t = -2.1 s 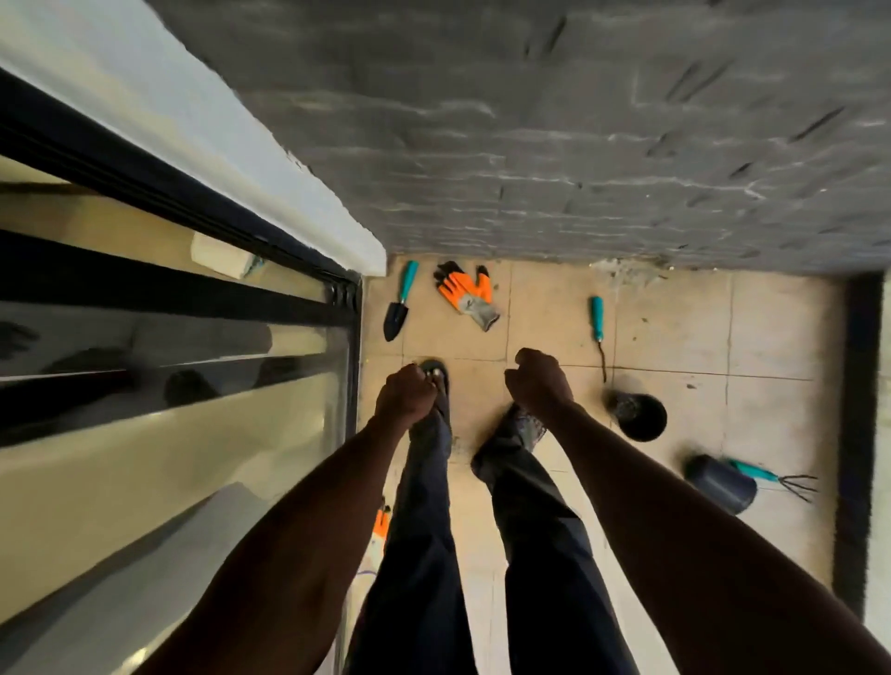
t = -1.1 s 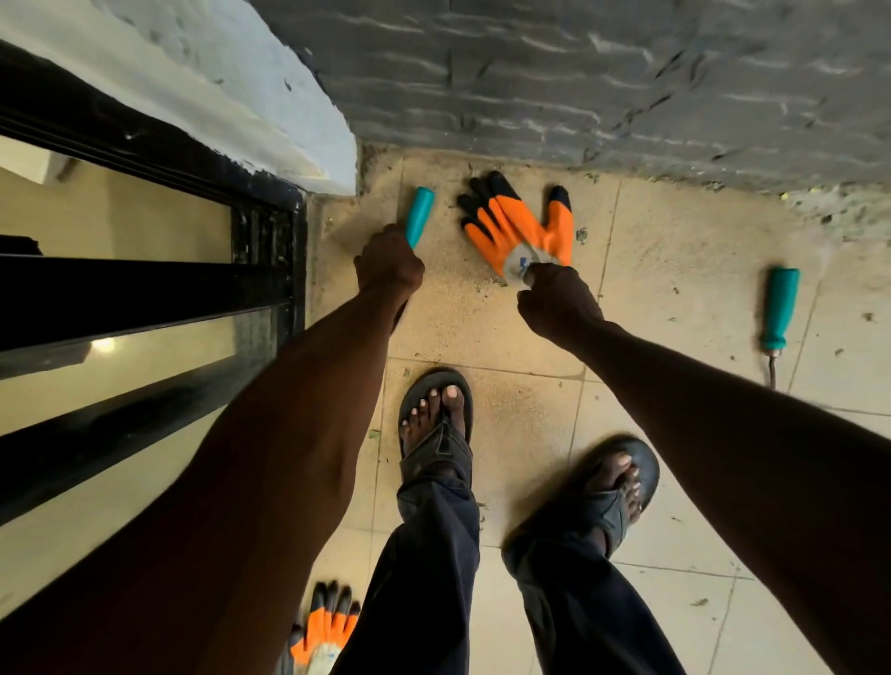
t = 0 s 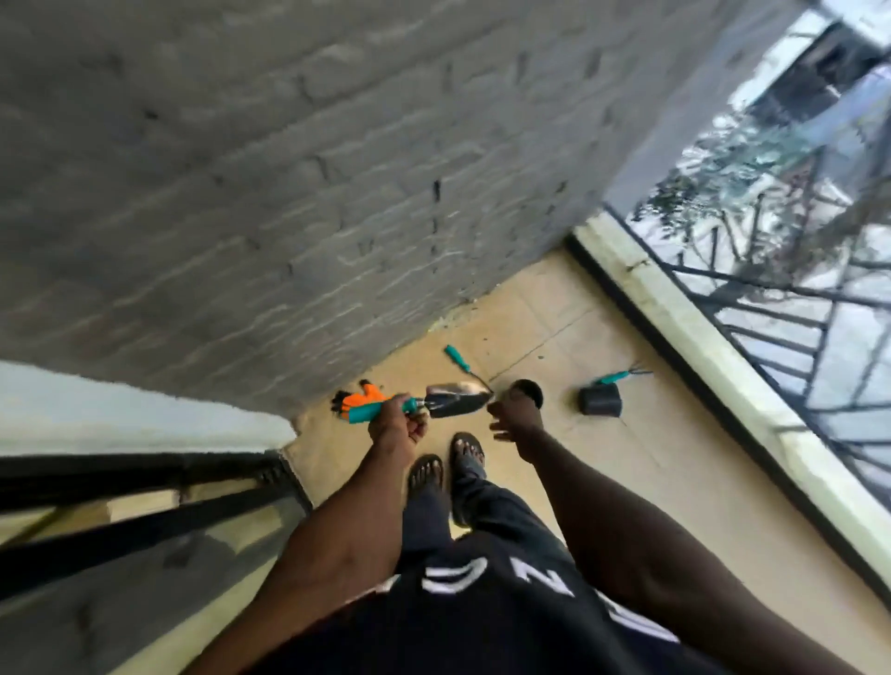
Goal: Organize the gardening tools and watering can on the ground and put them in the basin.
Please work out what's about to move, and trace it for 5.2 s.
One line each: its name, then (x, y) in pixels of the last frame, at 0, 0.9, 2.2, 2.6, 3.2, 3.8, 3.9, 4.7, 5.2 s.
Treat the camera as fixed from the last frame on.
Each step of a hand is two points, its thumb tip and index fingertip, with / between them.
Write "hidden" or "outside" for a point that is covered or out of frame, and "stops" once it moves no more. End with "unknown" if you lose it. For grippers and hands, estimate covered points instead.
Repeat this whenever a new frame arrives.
teal-handled garden trowel: (420, 405) (785, 623) outside outside outside outside stops
left hand: (413, 396)/(416, 403) (751, 610)/(734, 602) outside outside outside outside outside outside outside
right hand: (492, 408)/(493, 416) outside outside outside outside outside outside outside outside

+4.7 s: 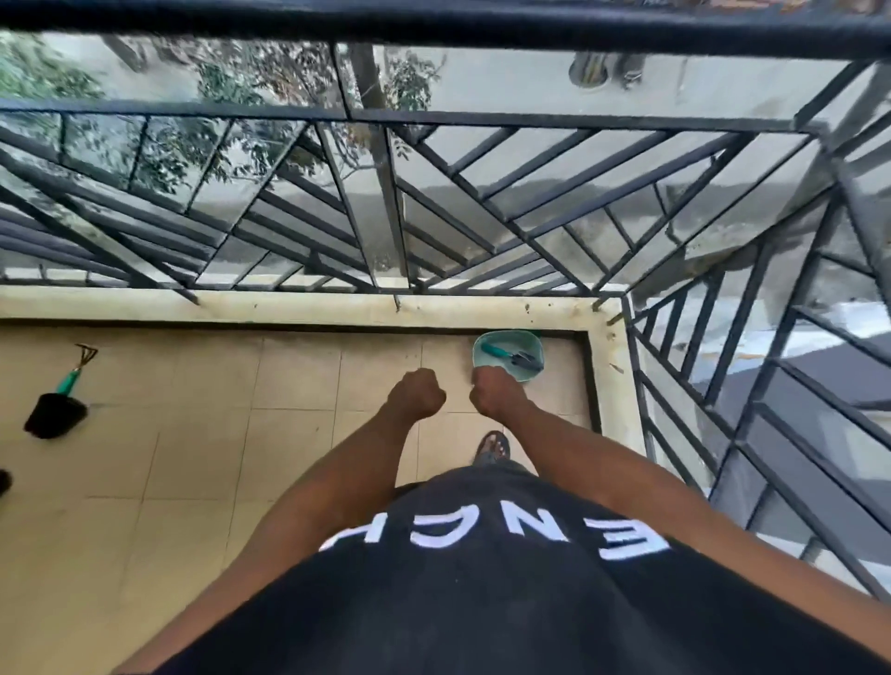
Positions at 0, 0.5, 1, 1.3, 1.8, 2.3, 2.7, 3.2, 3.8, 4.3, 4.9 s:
left hand: (438, 394)/(430, 396) (257, 436)/(251, 437) (92, 505)/(101, 504) (11, 465)/(21, 467) outside outside outside outside outside outside outside
right hand: (483, 390)/(479, 389) (304, 411)/(309, 412) (145, 432)/(157, 427) (51, 366)/(65, 366) outside outside outside outside outside outside (58, 375)/(78, 372)

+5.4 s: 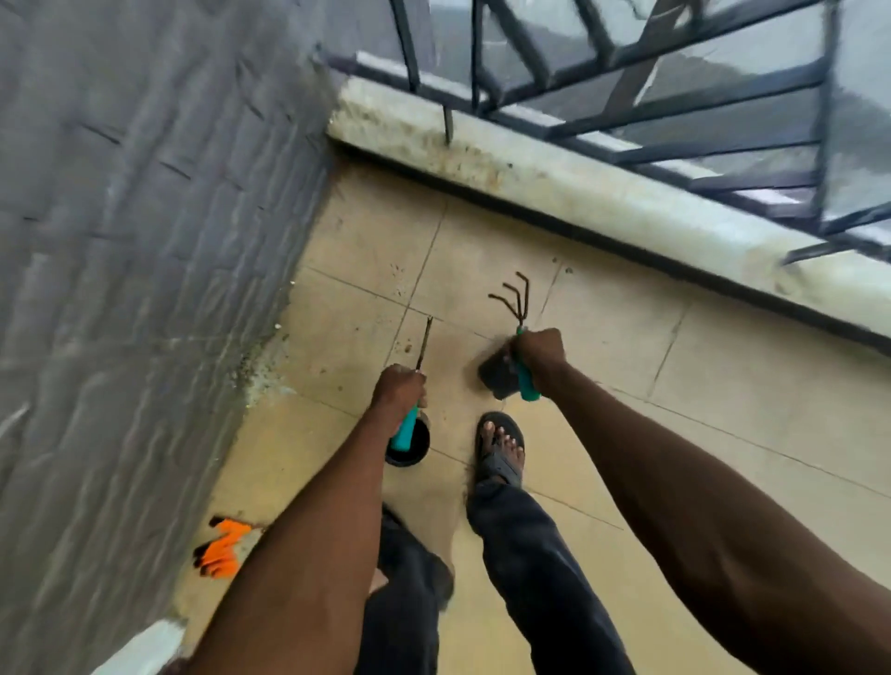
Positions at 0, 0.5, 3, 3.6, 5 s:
teal-handled thin weeder: (416, 381) outside outside outside hidden
teal-handled three-prong cultivator: (522, 334) outside outside outside hidden
left hand: (421, 377)/(423, 384) outside outside outside outside
right hand: (515, 334)/(516, 348) outside outside outside outside

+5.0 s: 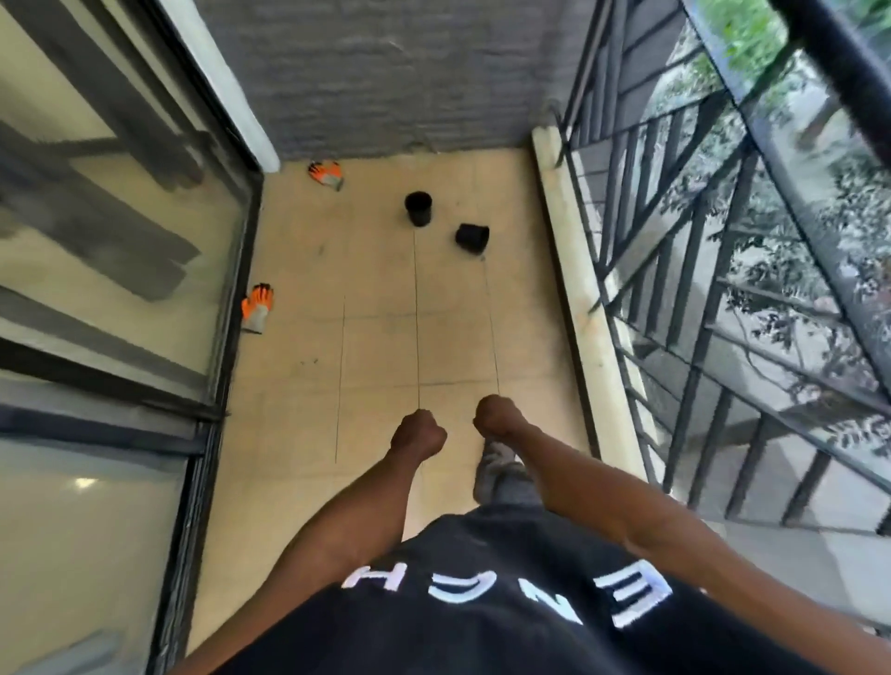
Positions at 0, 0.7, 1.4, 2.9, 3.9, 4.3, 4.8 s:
orange and grey gardening glove: (326, 174) (326, 174) (326, 174) (316, 196) (297, 251) (261, 188) (221, 134)
orange and grey gardening glove: (256, 308) (256, 308) (256, 308) (256, 308) (256, 308) (248, 230) (225, 153)
left hand: (435, 434)/(432, 432) (406, 232)/(404, 240) (294, 128)/(291, 140) (300, 213)/(302, 215) (262, 282)/(260, 289) (225, 207)/(230, 217) (217, 123)/(212, 126)
right hand: (481, 418)/(484, 422) (457, 209)/(460, 214) (326, 83)/(335, 96) (309, 188)/(315, 189) (290, 244)/(295, 247) (244, 172)/(255, 181) (200, 109)/(215, 122)

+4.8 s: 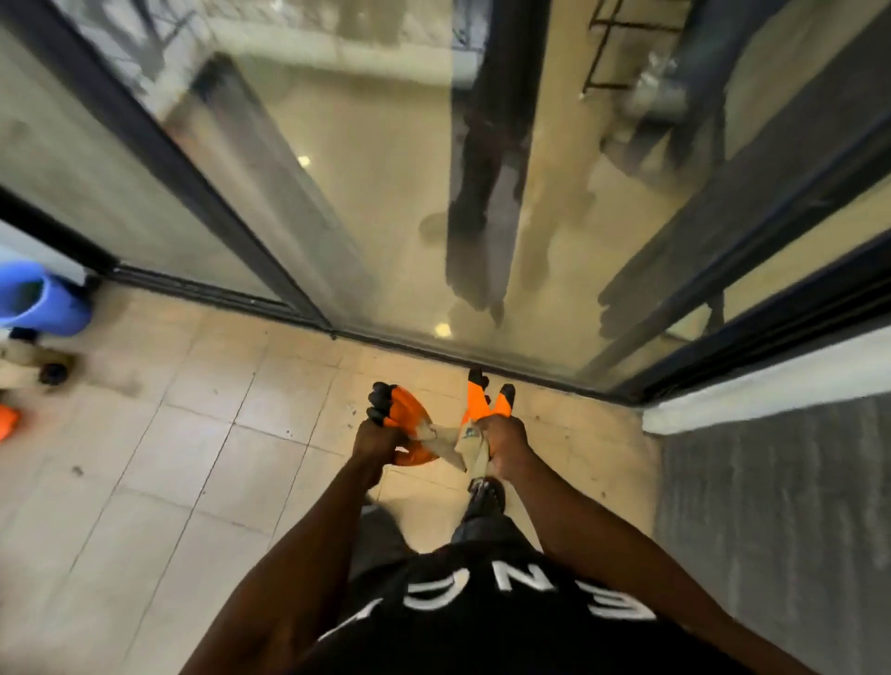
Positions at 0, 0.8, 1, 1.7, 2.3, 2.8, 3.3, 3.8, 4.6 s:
orange and grey gardening glove: (483, 418) (69, 587) outside outside outside outside outside outside outside
orange and grey gardening glove: (414, 426) (59, 664) outside outside outside outside outside outside outside
left hand: (411, 437)/(408, 428) outside outside outside outside outside outside outside outside
right hand: (468, 410)/(484, 418) (82, 589)/(105, 566) outside/(37, 592) outside outside unknown

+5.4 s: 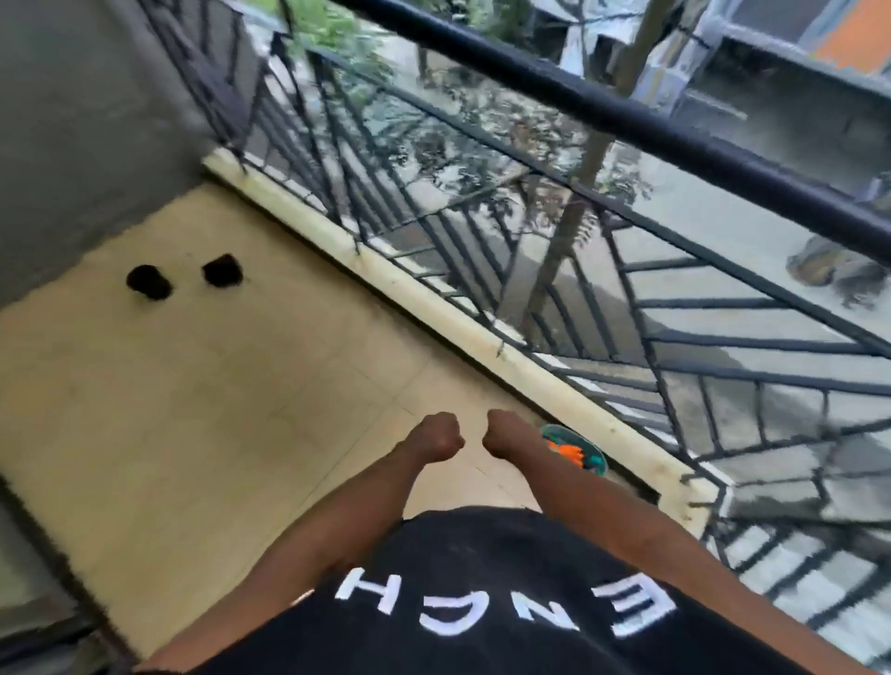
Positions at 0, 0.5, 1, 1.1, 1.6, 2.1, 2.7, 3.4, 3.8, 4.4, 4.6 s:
small black plastic pot: (149, 283) (149, 283) (149, 283) (149, 283) (149, 283) (149, 283) (149, 283) (171, 264) (173, 258) (103, 127) (85, 102)
small black plastic pot: (223, 271) (223, 271) (223, 271) (223, 271) (223, 271) (223, 271) (223, 271) (223, 271) (222, 267) (156, 140) (132, 117)
left hand: (458, 439)/(450, 434) (225, 420)/(234, 420) (191, 320)/(198, 324) (181, 291)/(190, 296) (85, 269)/(88, 279) (17, 212)/(21, 221) (97, 241)/(98, 245) (154, 267)/(156, 271) (155, 262)/(158, 264) (72, 132)/(79, 134) (50, 107)/(58, 110)
right hand: (495, 435)/(493, 429) (305, 369)/(303, 364) (247, 260)/(252, 262) (239, 238)/(245, 241) (159, 215)/(168, 220) (68, 181)/(77, 187) (141, 220)/(147, 225) (216, 254)/(216, 266) (209, 262)/(210, 268) (118, 136)/(128, 141) (85, 110)/(95, 119)

